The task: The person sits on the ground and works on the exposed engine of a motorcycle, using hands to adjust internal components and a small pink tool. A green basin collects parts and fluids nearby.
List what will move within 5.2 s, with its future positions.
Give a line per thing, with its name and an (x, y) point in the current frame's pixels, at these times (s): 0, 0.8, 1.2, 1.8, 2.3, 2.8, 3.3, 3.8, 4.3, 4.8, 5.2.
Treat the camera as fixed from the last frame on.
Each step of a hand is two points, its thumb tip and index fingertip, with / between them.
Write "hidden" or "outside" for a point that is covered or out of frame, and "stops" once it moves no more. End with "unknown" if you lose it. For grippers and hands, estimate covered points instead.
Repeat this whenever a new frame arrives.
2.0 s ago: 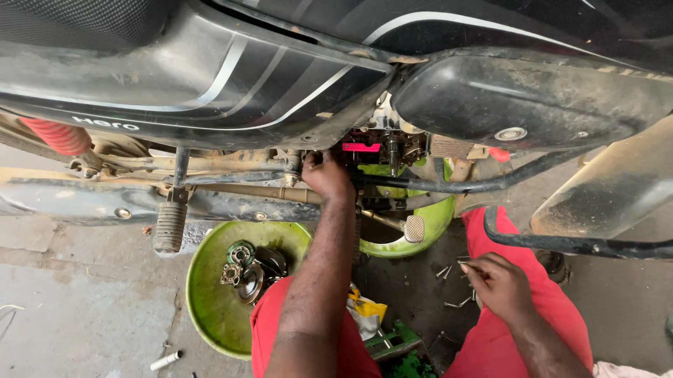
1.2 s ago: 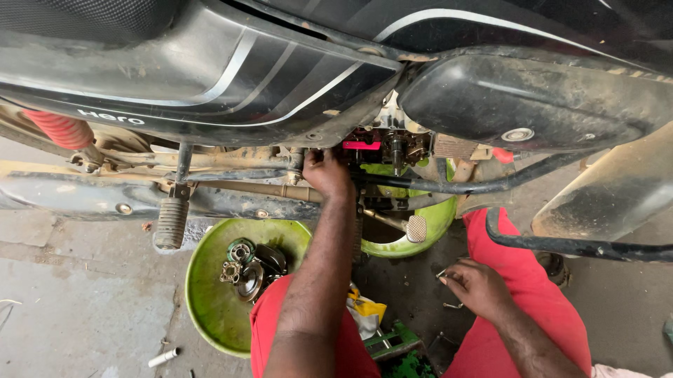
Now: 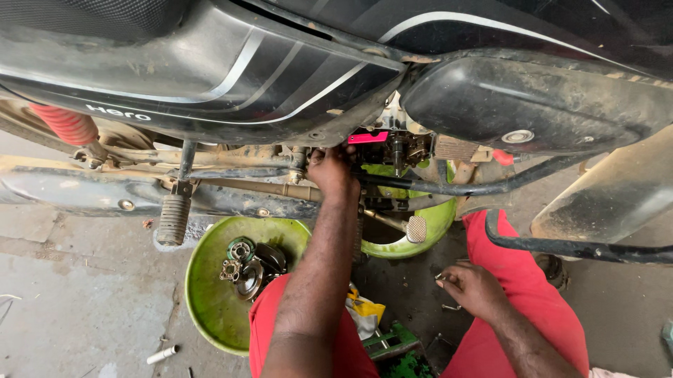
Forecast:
small pink-handled knife: (361, 139) (359, 137) (358, 136) (359, 135) (351, 144) (343, 169) (375, 213) (444, 294) outside outside (396, 182)
left hand: (333, 140)/(333, 141) (336, 143)/(329, 146) (334, 144)/(327, 147) (335, 144)/(329, 147) (333, 150)/(331, 155) (319, 172)/(312, 172) (355, 191)/(347, 186) (422, 266)/(418, 267) (316, 231)/(306, 226) (322, 250)/(311, 244) (330, 236)/(320, 230)
right hand: (439, 283)/(445, 280) (438, 287)/(444, 280) (440, 289)/(444, 279) (440, 291)/(445, 280) (439, 292)/(442, 278) (436, 290)/(441, 280) (426, 273)/(433, 259) (442, 303)/(443, 292) outside outside (405, 184)/(390, 175)

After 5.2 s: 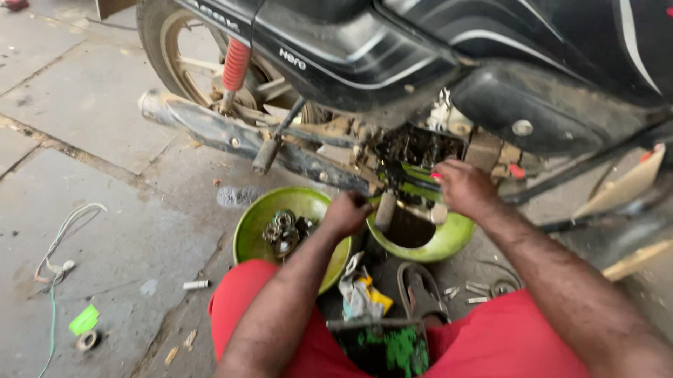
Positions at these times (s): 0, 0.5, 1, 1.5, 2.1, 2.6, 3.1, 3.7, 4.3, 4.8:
left hand: (373, 208)/(364, 205) (402, 187)/(394, 186) (388, 193)/(379, 185) (366, 204)/(357, 195) (361, 213)/(355, 201) (363, 217)/(356, 206) (363, 222)/(356, 205) (362, 222)/(355, 209) stops
right hand: (442, 177)/(432, 169) (402, 157)/(403, 154) (400, 153)/(397, 147) (399, 149)/(398, 149) stops

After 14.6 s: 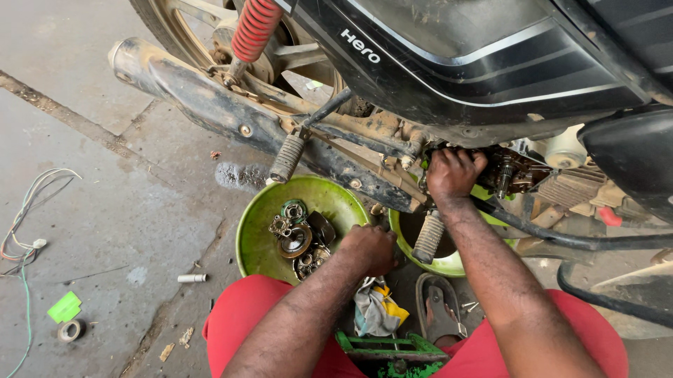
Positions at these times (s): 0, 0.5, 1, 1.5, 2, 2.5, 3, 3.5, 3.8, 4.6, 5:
small pink-handled knife: hidden (433, 165) (424, 193) (445, 257) (442, 272) (449, 233) hidden hidden hidden hidden hidden
left hand: (396, 266)/(387, 241) (401, 257)/(387, 238) (425, 215)/(418, 219) (419, 219)/(407, 217) (412, 213)/(399, 213) (414, 209)/(400, 211) (410, 208)/(397, 208) (407, 209)/(394, 209) (405, 209)/(393, 208) stops
right hand: (439, 151)/(437, 162) (437, 163)/(435, 159) (431, 184)/(430, 183) (435, 242)/(435, 240) (436, 259)/(438, 264) (446, 222)/(446, 226) (446, 176)/(443, 169) (450, 167)/(447, 157) (445, 165)/(441, 158) stops

